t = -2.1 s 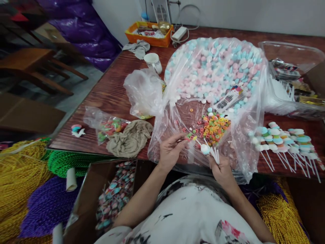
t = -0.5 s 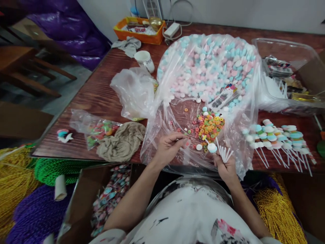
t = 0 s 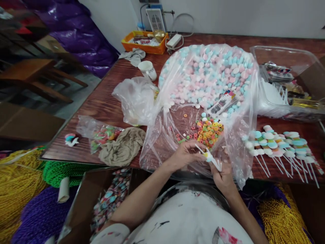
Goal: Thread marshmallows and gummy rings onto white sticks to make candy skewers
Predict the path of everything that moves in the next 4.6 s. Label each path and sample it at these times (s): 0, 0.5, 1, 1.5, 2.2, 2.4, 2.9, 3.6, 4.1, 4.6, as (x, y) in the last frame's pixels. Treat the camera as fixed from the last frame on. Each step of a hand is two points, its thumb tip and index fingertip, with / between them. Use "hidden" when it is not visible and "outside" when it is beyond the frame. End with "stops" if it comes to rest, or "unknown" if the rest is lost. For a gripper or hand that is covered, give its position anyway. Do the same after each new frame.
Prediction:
bundle of white sticks: (216, 163) (216, 160) (218, 157) (213, 158) (226, 158) (223, 160) (222, 161) (212, 161) stops
marshmallow candy skewer: (208, 157) (209, 153) (210, 150) (206, 152) (214, 150) (211, 152) (211, 153) (205, 153) stops
yellow gummy ring: (205, 155) (207, 151) (208, 148) (204, 151) (213, 148) (210, 150) (209, 151) (204, 151) stops
pink marshmallow: hidden (185, 148) (185, 148) (185, 148) (185, 148) (185, 148) (185, 148) (188, 143) (191, 138) (193, 138)
left hand: (206, 156)/(205, 149) (192, 125)/(194, 123) (195, 130)/(198, 130) (194, 143)/(196, 140) (199, 124)/(202, 125) (198, 125)/(198, 127) (188, 131)/(192, 132) (187, 135)/(187, 137) (195, 141)/(191, 137) (196, 142)/(192, 134)
right hand: (212, 164)/(209, 170) (215, 161)/(208, 160) (213, 159)/(209, 160) (213, 161)/(207, 161) (214, 157)/(214, 167) (213, 158)/(214, 168) (212, 160)/(213, 168) (212, 163)/(205, 160) stops

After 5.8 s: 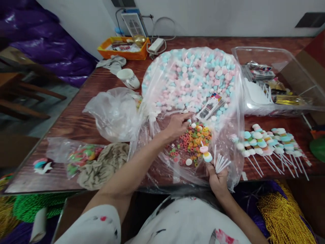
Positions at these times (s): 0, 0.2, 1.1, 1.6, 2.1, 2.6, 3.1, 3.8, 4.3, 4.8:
bundle of white sticks: (221, 163) (214, 166) (203, 175) (200, 178) (206, 170) (209, 174) (205, 175) (202, 175) (206, 174) (204, 176)
marshmallow candy skewer: (207, 156) (202, 158) (193, 169) (189, 170) (194, 163) (196, 168) (193, 171) stops
yellow gummy ring: (206, 155) (201, 157) hidden hidden (193, 162) (197, 166) (192, 170) stops
pink marshmallow: (204, 149) (197, 152) (190, 163) (187, 162) (191, 159) (195, 162) (188, 165) (186, 166) (189, 165) (188, 164)
blue marshmallow: (189, 121) (187, 142) (179, 167) (179, 165) (188, 157) (189, 164) (177, 165) (169, 162) (174, 163) (171, 161)
left hand: (190, 125)/(194, 119) (188, 141)/(189, 136) (178, 167)/(183, 165) (177, 169)/(183, 160) (183, 171)/(178, 153) (192, 172)/(189, 156) (181, 166)/(180, 163) (166, 162)/(172, 156) (173, 167)/(175, 158) (171, 163)/(174, 156)
right hand: (208, 164)/(209, 175) (205, 167)/(206, 176) (204, 178)/(200, 180) (199, 181)/(194, 184) (199, 174)/(196, 180) (204, 175)/(203, 184) (200, 179)/(199, 186) (197, 179)/(193, 184) (200, 178)/(198, 186) (200, 179)/(197, 185)

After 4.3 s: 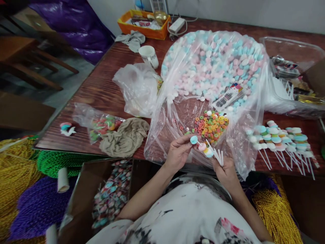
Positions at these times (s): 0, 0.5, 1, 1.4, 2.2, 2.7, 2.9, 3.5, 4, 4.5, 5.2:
bundle of white sticks: (219, 157) (216, 159) (216, 158) (215, 159) (215, 160) (222, 155) (224, 157) (222, 157) (246, 150) (240, 147) (220, 150)
marshmallow candy skewer: (207, 151) (205, 151) (206, 151) (205, 151) (206, 152) (208, 151) (208, 154) (208, 153) (231, 142) (224, 142) (209, 147)
yellow gummy ring: (206, 150) (204, 151) (205, 151) (204, 151) (204, 151) (207, 151) (208, 153) (221, 147) (231, 142) (225, 143) (209, 147)
pink marshmallow: (202, 147) (201, 146) (201, 147) (202, 147) (202, 148) (204, 149) (206, 151) (219, 145) (230, 139) (223, 140) (206, 145)
blue marshmallow: (194, 140) (191, 138) (194, 142) (193, 140) (201, 145) (202, 146) (204, 149) (204, 149) (230, 136) (222, 136) (204, 142)
red gummy ring: hidden hidden hidden hidden hidden hidden hidden hidden hidden (207, 119) (200, 129)
left hand: (192, 144)/(194, 137) (190, 141)/(192, 135) (191, 143)/(197, 138) (191, 141)/(194, 137) (200, 150)/(207, 144) (196, 147)/(193, 131) (203, 151)/(207, 148) (209, 152)/(213, 151) (204, 125)/(206, 120) (207, 122)/(208, 120) (201, 132)/(199, 127)
right hand: (213, 159)/(210, 166) (212, 161)/(209, 165) (212, 161)/(208, 164) (212, 161)/(209, 165) (212, 161)/(208, 166) (212, 159)/(216, 169) (212, 160)/(215, 171) (211, 160)/(214, 170) (230, 150)/(229, 161) (226, 150)/(227, 162) (214, 155)/(209, 160)

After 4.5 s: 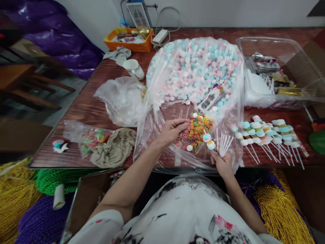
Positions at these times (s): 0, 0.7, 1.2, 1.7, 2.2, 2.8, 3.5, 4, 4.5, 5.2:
bundle of white sticks: (224, 146) (205, 151) (205, 154) (204, 154) (205, 154) (213, 152) (222, 150) (223, 150) stops
marshmallow candy skewer: (209, 142) (194, 149) (193, 150) (193, 150) (193, 151) (189, 149) (209, 145) stops
yellow gummy ring: (210, 143) (194, 149) (193, 150) (193, 150) (193, 151) (201, 148) (209, 145) stops
pink marshmallow: (208, 140) (191, 147) (191, 149) (191, 149) (191, 149) (199, 146) (207, 143) stops
blue marshmallow: (207, 137) (189, 145) (189, 146) (189, 147) (189, 147) (197, 144) (206, 141) stops
red gummy ring: (189, 122) (180, 133) (180, 135) (180, 137) (181, 140) (183, 143) (204, 137) (205, 138) stops
white marshmallow: (189, 148) hidden hidden hidden hidden hidden (190, 148) (187, 112) (183, 116) (179, 120)
left hand: (189, 125)/(190, 123) (180, 136)/(181, 131) (179, 138)/(180, 133) (178, 141)/(180, 137) (180, 142)/(184, 140) (182, 144)/(184, 141) (187, 150)/(195, 150) (187, 111)/(188, 114) (196, 119)/(194, 121) (177, 120)/(179, 120)
right hand: (211, 151)/(213, 162) (199, 157)/(196, 162) (198, 158)/(200, 167) (198, 158)/(200, 166) (198, 157)/(198, 165) unknown

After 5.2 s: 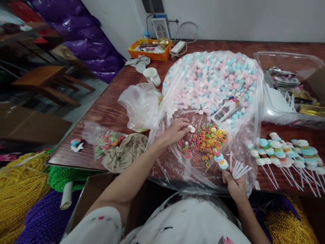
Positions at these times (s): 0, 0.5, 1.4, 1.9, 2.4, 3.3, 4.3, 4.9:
bundle of white sticks: (239, 171) (237, 171) (221, 178) (219, 179) (217, 177) (214, 177) (208, 181) (207, 182)
marshmallow candy skewer: (221, 161) (219, 161) (206, 167) (205, 169) (204, 166) (202, 166) (195, 170) (195, 167)
yellow gummy ring: (222, 163) (220, 162) (208, 169) (206, 170) (205, 168) (204, 168) hidden hidden
pink marshmallow: (220, 159) (218, 159) (205, 166) (203, 168) (203, 165) (202, 165) hidden hidden
blue marshmallow: (219, 157) (217, 157) (203, 163) (201, 165) (201, 163) (200, 162) hidden (193, 160)
red gummy ring: (217, 154) (215, 154) (200, 161) (197, 161) (198, 159) (197, 158) hidden hidden
white marshmallow: (192, 129) (192, 132) (192, 158) (191, 156) (191, 154) (194, 156) (189, 160) (194, 158)
left hand: (191, 129)/(192, 130) (191, 134)/(194, 130) (192, 163)/(192, 156) (191, 160)/(190, 149) (190, 160)/(190, 151) (189, 163)/(194, 157) (193, 160)/(196, 162) (192, 151)/(196, 155)
right hand: (224, 169)/(223, 173) (222, 170)/(225, 180) (215, 179)/(212, 188) (213, 181)/(210, 188) (212, 180)/(210, 188) (209, 179)/(210, 187) (200, 180)/(198, 189) (207, 186)/(201, 186)

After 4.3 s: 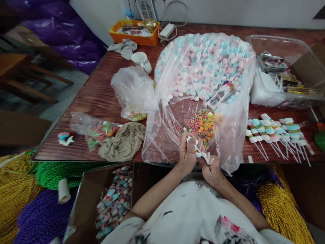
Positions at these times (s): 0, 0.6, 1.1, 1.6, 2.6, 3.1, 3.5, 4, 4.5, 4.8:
bundle of white sticks: (208, 159) (207, 160) (246, 163) (312, 169) (215, 141) (214, 144) (213, 144) stops
marshmallow candy skewer: (196, 149) (196, 146) (299, 140) hidden hidden hidden hidden hidden hidden hidden
large clear bag of marshmallows: (200, 94) (200, 94) (206, 98) (208, 96) (207, 98) stops
left hand: (194, 138)/(197, 142) (193, 130)/(196, 134) (209, 153)/(212, 151) (188, 145)/(198, 144) (194, 103)/(196, 99) unknown
right hand: (200, 158)/(199, 167) (207, 163)/(201, 164) (296, 149)/(294, 148) (265, 149)/(255, 137) (213, 143)/(211, 149) (213, 145)/(207, 147) (213, 144)/(205, 143) stops

